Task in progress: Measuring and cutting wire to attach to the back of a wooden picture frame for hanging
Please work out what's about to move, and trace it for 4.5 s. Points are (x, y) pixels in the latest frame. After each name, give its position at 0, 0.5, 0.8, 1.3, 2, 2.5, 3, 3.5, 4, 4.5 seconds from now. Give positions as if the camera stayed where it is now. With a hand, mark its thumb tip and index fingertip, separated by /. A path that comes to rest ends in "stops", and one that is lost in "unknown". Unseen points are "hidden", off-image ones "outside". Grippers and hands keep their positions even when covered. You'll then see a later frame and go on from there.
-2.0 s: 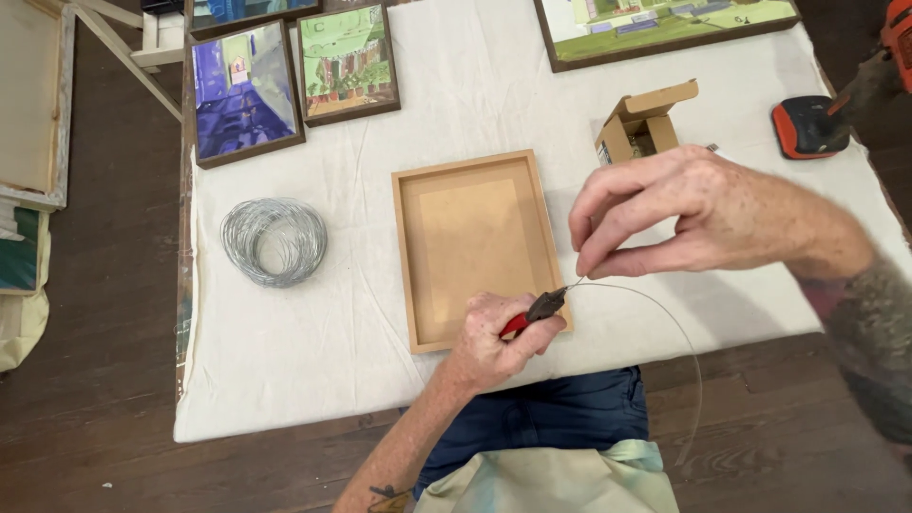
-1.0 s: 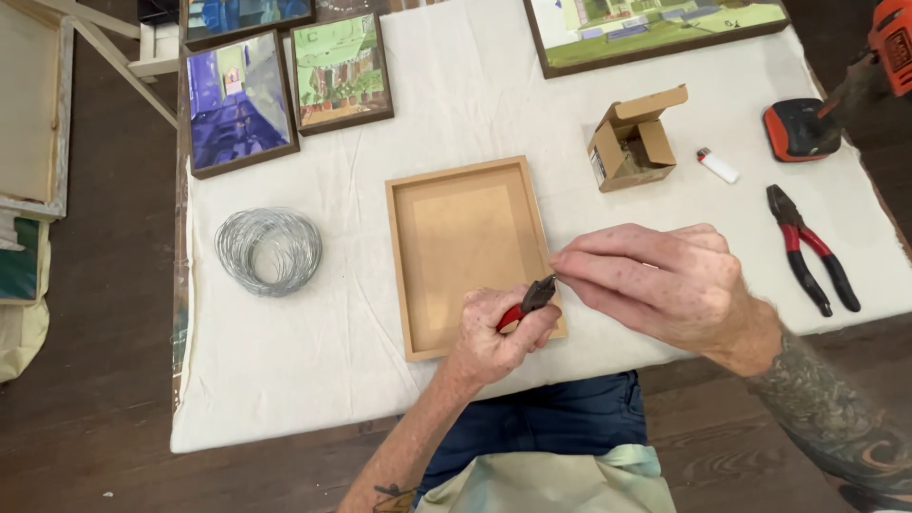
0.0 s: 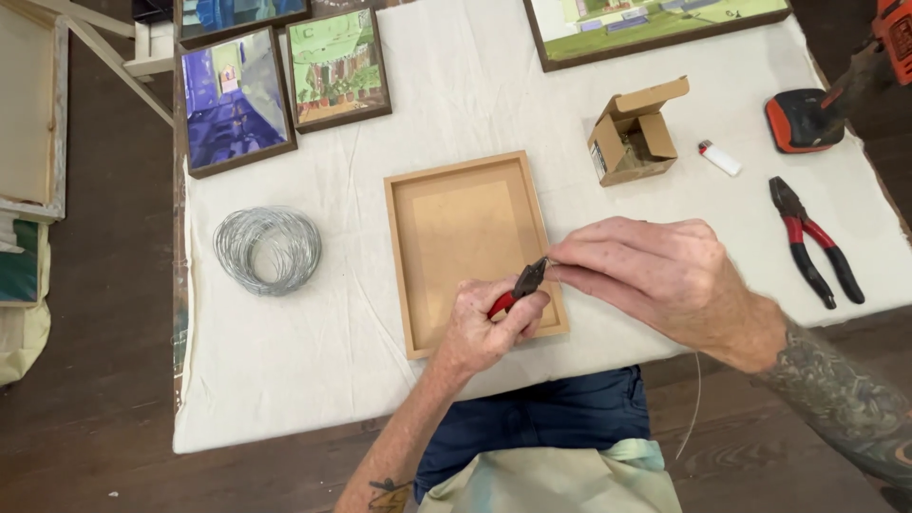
small red-handled pliers: (519, 289) (525, 295) (523, 291) (531, 297) (536, 299) stops
length of thin silver wire: (697, 356) (685, 346) (689, 373) (710, 364) hidden hidden (717, 372) (724, 361) (714, 354) (723, 378)
left hand: (541, 297)/(519, 331) (547, 300)/(529, 327) (547, 298)/(534, 329) (553, 300)/(537, 329) (558, 308)/(545, 338) (554, 304)/(536, 336) (557, 307)/(541, 337) (559, 311)/(547, 339) (566, 313)/(549, 341) (560, 310)/(542, 345)
right hand: (557, 276)/(555, 248) (558, 260)/(563, 282) (571, 264)/(554, 252) (583, 274)/(570, 274) (573, 266)/(568, 272) (574, 273)/(575, 247) (596, 272)/(580, 252) (573, 305)/(568, 276) (581, 262)/(587, 290) (588, 275)/(585, 250)

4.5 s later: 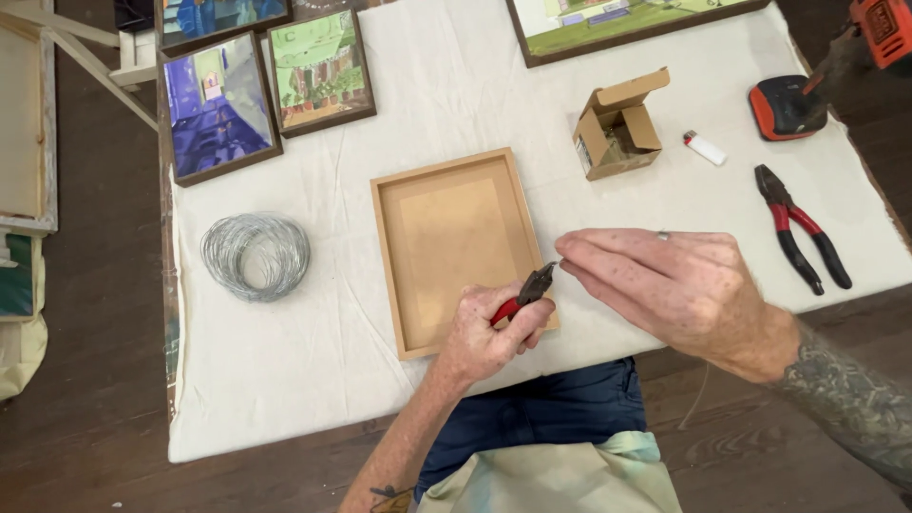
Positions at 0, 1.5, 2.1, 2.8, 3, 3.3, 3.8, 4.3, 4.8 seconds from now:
small red-handled pliers: (524, 295) (522, 294) (545, 295) (571, 288) (574, 286) (581, 260) (568, 257) stops
length of thin silver wire: (707, 366) (698, 360) (717, 270) (525, 272) (707, 214) (593, 99) (497, 136) (527, 193) (549, 151)
left hand: (546, 304)/(529, 339) (544, 301)/(530, 333) (535, 296)/(554, 314) (519, 267)/(527, 255) (530, 266)/(529, 255) (533, 239)/(530, 226) (542, 235)/(535, 221) (551, 246)/(542, 221) (546, 249)/(544, 216)
right hand: (570, 268)/(565, 243) (558, 273)/(552, 250) (542, 285)/(505, 274) (563, 304)/(580, 323) (565, 301)/(561, 309) (565, 273)/(551, 244) (558, 270)/(556, 244) (559, 266)/(560, 255) (561, 267)/(560, 256)

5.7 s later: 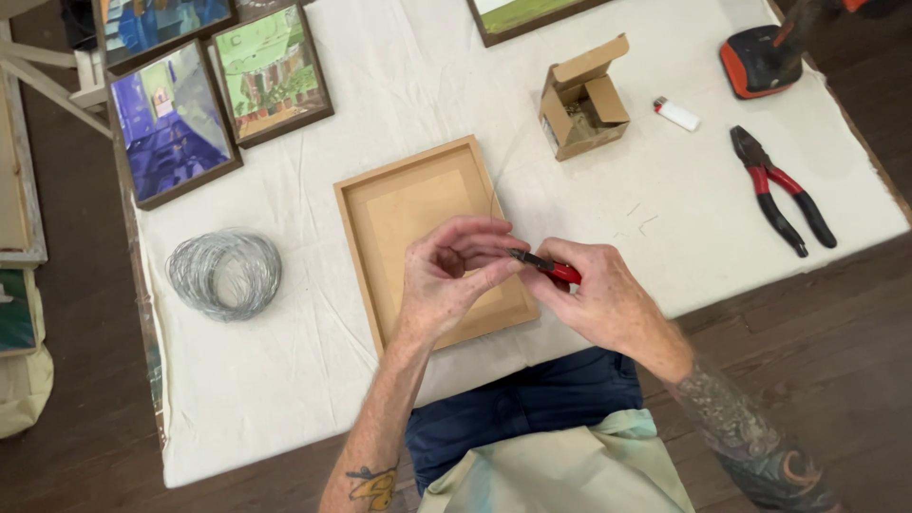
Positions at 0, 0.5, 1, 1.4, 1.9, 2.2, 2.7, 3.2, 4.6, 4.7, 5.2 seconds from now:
small red-handled pliers: (550, 266) (546, 261) (593, 235) (611, 246) (663, 240) (680, 272) (740, 203) (742, 196) (741, 210) stops
large red and black pliers: (771, 182) (771, 182) (771, 182) (771, 182) (771, 182) (771, 182) (771, 182) (771, 182) (747, 215) (713, 223) (710, 219)
length of thin silver wire: (494, 188) (499, 238) (521, 250) (521, 139) (580, 127) (548, 107) (572, 170) (578, 165) (744, 186) (748, 184) (746, 216)
left hand: (524, 270)/(510, 225) (515, 247)/(517, 230) (512, 232)/(520, 231) (525, 239)/(532, 232) (558, 260)/(557, 256) (564, 261)/(564, 255) (575, 252)/(570, 245) (568, 257)/(564, 253) (621, 264)/(620, 259) (625, 264)/(624, 256) (602, 257)/(608, 249)
right hand: (520, 269)/(540, 286) (519, 260)/(546, 286) (547, 256)/(543, 234) (536, 262)/(543, 248) (569, 259)/(571, 257) (570, 269)/(578, 267) (665, 218)/(676, 226) (685, 211)/(689, 223) (680, 242)/(700, 210) (651, 253)/(675, 216) (648, 220)/(670, 205)

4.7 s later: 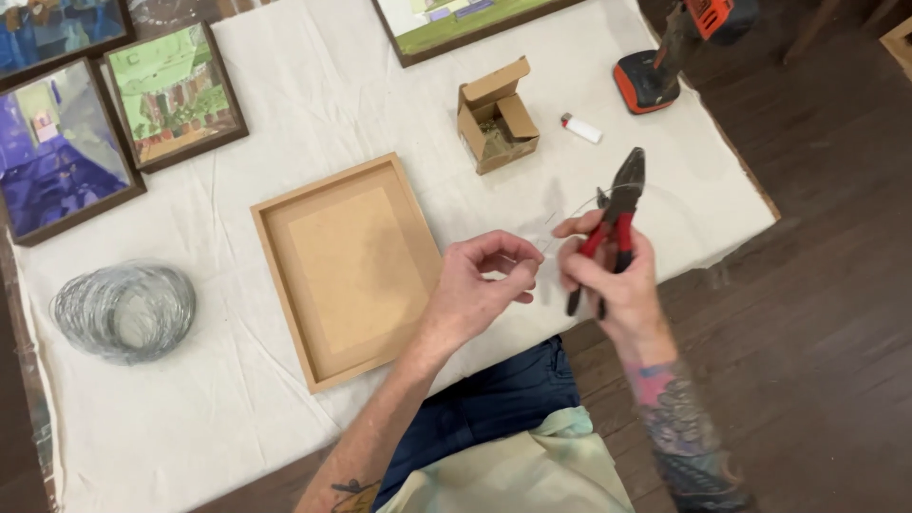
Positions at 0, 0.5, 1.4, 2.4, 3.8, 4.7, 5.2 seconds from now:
large red and black pliers: (613, 225) (608, 221) (561, 217) (567, 213) (566, 244) (684, 169) (659, 175)
length of thin silver wire: (634, 188) (633, 217) (740, 299) (756, 329) (750, 305) (616, 221) (476, 287)
left hand: (538, 268)/(537, 260) (516, 263)/(519, 255) (547, 238)/(557, 236) (546, 259)/(551, 267) (561, 266)/(566, 267) (444, 261)/(448, 265) (401, 323)/(396, 322)
right hand: (563, 256)/(581, 221) (557, 226)/(575, 211) (541, 199)/(535, 181) (545, 195)/(547, 177) (519, 212)/(537, 222) (662, 167)/(695, 176) (554, 199)/(520, 200)

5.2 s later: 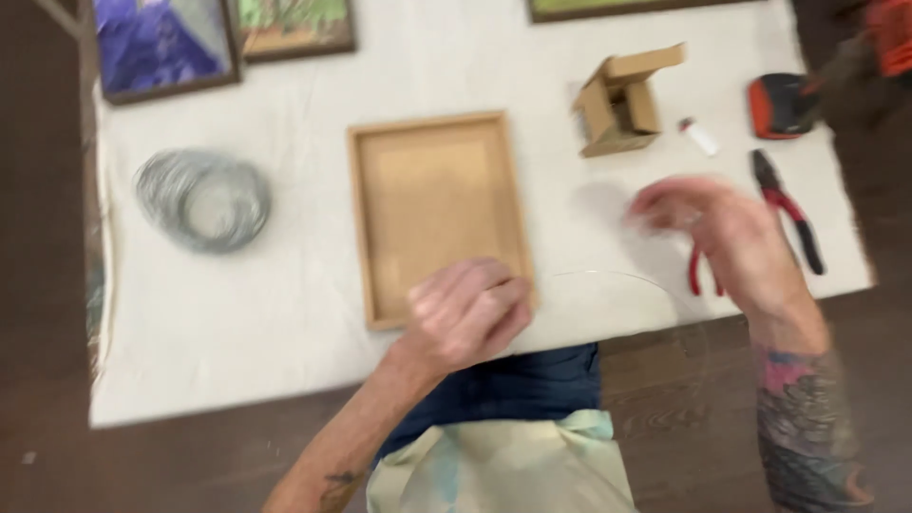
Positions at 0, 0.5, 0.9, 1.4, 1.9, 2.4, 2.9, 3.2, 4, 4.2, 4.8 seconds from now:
length of thin silver wire: (620, 275) (428, 238) (368, 294) (458, 258) (416, 288) (485, 281) (490, 280) (485, 284) (463, 292) (477, 275) (535, 187)
left hand: (525, 291)/(518, 288) (343, 297)/(336, 286) (355, 325)/(342, 302) (360, 323)/(355, 295) (362, 319)/(357, 295) (367, 322)/(363, 295) (368, 318)/(364, 295) (368, 318)/(363, 295) (365, 324)/(363, 299) (389, 335)/(391, 313) (505, 256)/(502, 231)
right hand: (715, 208)/(647, 199) (456, 257)/(448, 236) (382, 292)/(380, 290) (383, 293)/(383, 291) (429, 287)/(428, 287) (527, 279)/(528, 274) (539, 279)/(543, 276) (533, 277)/(540, 274) (523, 294)/(538, 279) (526, 243)/(546, 247) (539, 267)/(530, 264)

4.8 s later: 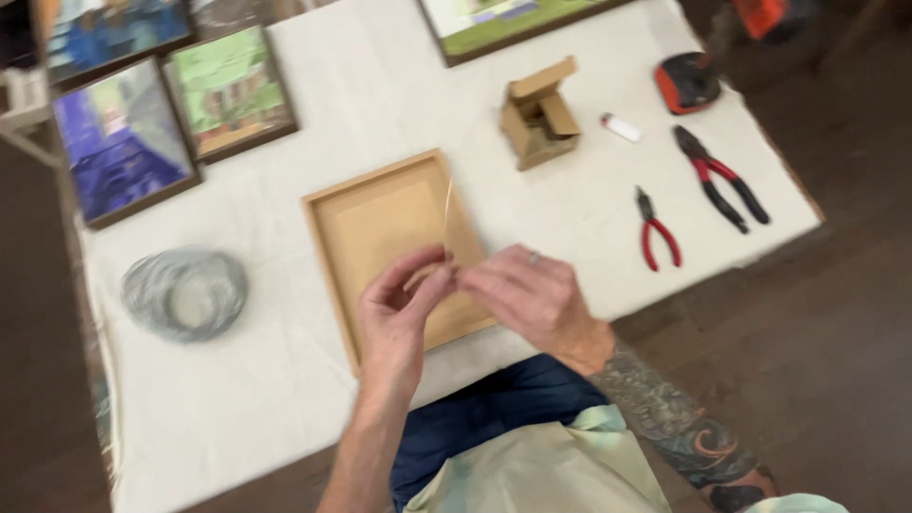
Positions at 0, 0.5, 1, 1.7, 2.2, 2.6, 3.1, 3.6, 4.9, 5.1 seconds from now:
small red-handled pliers: (653, 227) (651, 220) (603, 272) (533, 281) (536, 288) (544, 281) (516, 278) (493, 311) (477, 312) (477, 312)
length of thin silver wire: (449, 207) (493, 227) (558, 167) (555, 208) (584, 207) (560, 215) (520, 218) (494, 276) (572, 326) (572, 320)
left hand: (445, 273)/(439, 251) (485, 259)/(484, 248) (511, 268)/(503, 234) (499, 295)/(503, 258) (501, 301)/(507, 265) (493, 275)/(481, 238) (519, 290)/(513, 280) (494, 332)/(495, 325) (488, 319)/(483, 327) (489, 320)/(483, 326)
right hand: (464, 275)/(453, 275) (637, 243)/(668, 220) (590, 279)/(566, 275) (507, 289)/(504, 273) (511, 298)/(507, 280) (519, 287)/(510, 280) (552, 267)/(496, 227) (487, 284)/(460, 270) (481, 281)/(476, 283) (483, 282)/(478, 284)

